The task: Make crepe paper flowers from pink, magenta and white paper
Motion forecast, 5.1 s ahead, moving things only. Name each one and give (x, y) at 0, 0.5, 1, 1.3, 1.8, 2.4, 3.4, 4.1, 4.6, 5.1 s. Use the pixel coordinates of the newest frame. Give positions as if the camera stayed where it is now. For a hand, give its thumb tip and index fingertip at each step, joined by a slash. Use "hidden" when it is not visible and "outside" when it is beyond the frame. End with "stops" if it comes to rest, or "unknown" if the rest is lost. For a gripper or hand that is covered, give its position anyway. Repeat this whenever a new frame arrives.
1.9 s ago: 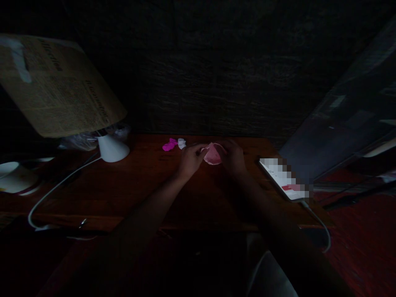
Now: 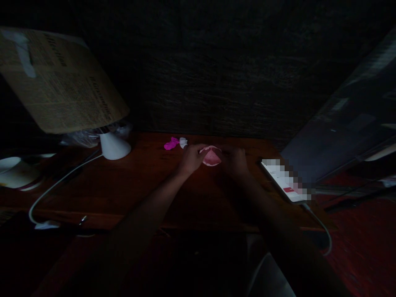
right hand: (215, 149)/(212, 147) (215, 150)/(211, 146) (212, 149)/(212, 148) (211, 150)/(214, 157) (214, 148)/(216, 154) (218, 152)/(215, 145) (216, 149)/(213, 149) stops

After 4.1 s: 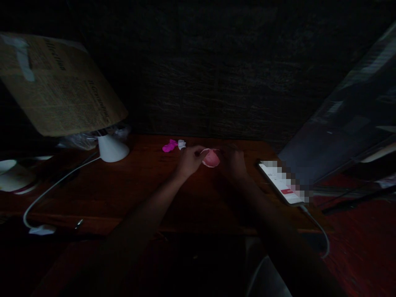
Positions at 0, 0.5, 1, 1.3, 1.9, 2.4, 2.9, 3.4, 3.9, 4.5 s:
right hand: (217, 151)/(211, 150) (216, 152)/(210, 150) (215, 154)/(209, 151) (213, 154)/(207, 151) (212, 155)/(206, 149) (211, 156)/(207, 148) (214, 157)/(207, 152) stops

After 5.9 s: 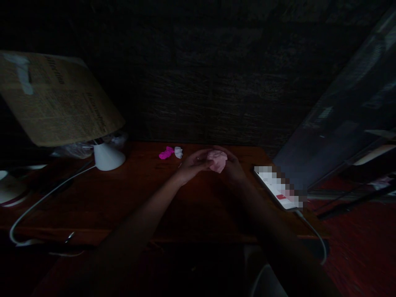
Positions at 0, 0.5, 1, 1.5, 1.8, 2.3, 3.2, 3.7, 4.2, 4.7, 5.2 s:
light pink crepe paper petal: (217, 161) (211, 154) (209, 156) (205, 158) (204, 160) (205, 164) (206, 161) (209, 160) stops
left hand: (213, 162)/(213, 151) (213, 161)/(208, 145) (205, 153)/(206, 149) (204, 153)/(204, 148) (204, 153)/(203, 148) (206, 158)/(206, 152) (206, 155)/(204, 147) (208, 156)/(206, 150) (208, 158)/(207, 151) stops
right hand: (213, 160)/(214, 149) (214, 153)/(216, 143) (215, 152)/(216, 147) (211, 155)/(210, 153) (209, 161)/(209, 154) (209, 162)/(210, 161) (212, 154)/(208, 153) (212, 156)/(211, 151) stops

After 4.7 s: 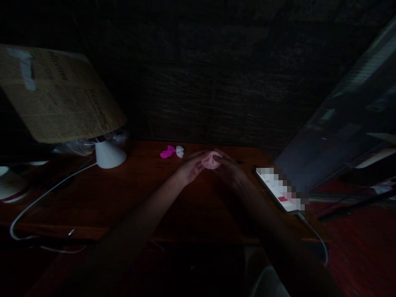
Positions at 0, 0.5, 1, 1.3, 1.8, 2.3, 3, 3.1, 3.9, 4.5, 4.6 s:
left hand: (209, 154)/(208, 152) (212, 156)/(210, 153) (218, 162)/(211, 149) (216, 160)/(212, 151) (214, 156)/(213, 151) (217, 159)/(215, 152) (211, 155)/(211, 153) (210, 155)/(210, 153) (213, 156)/(211, 151) (212, 160)/(212, 154) (214, 161)/(213, 153)

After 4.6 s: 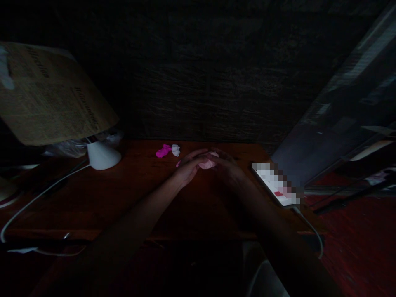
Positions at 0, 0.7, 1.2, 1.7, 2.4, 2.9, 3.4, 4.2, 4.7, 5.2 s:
light pink crepe paper petal: (208, 161) (208, 162) (208, 161) (207, 159) (208, 160) (212, 157) (210, 158) (208, 163) (214, 162) (216, 163)
left hand: (209, 158)/(208, 150) (211, 160)/(209, 151) (209, 155)/(208, 151) (205, 152)/(206, 150) (205, 153)/(204, 149) (207, 158)/(209, 145) (204, 158)/(207, 146) (205, 153)/(206, 149) (204, 151)/(208, 150) (207, 159)/(209, 152)
right hand: (209, 156)/(211, 149) (210, 155)/(208, 152) (211, 155)/(211, 147) (210, 157)/(212, 147) (214, 151)/(212, 149) (220, 145)/(215, 146) (217, 146)/(213, 148) (215, 151)/(211, 149) (219, 150)/(217, 144) (223, 149)/(218, 143)

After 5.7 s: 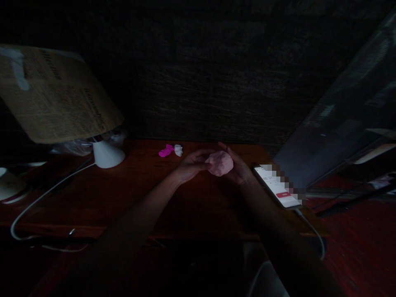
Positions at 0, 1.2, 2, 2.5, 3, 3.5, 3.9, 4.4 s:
light pink crepe paper petal: (220, 163) (176, 136) (185, 154) (187, 155) (185, 156) (188, 158) (194, 155) (194, 154)
pink crepe paper rosebud: hidden (187, 163) (195, 152) (191, 155) (187, 157) (191, 157) (197, 150) (194, 150)
left hand: (212, 166)/(215, 152) (165, 126)/(179, 129) (182, 140)/(190, 144) (186, 140)/(192, 146) (186, 142)/(188, 146) (183, 140)/(191, 147) (190, 143)/(194, 147) (191, 147)/(193, 142)
right hand: (227, 147)/(219, 144) (194, 168)/(196, 152) (194, 159)/(194, 146) (192, 161)/(192, 152) (188, 163)/(187, 150) (186, 170)/(191, 144) (192, 162)/(197, 143) (192, 160)/(195, 146)

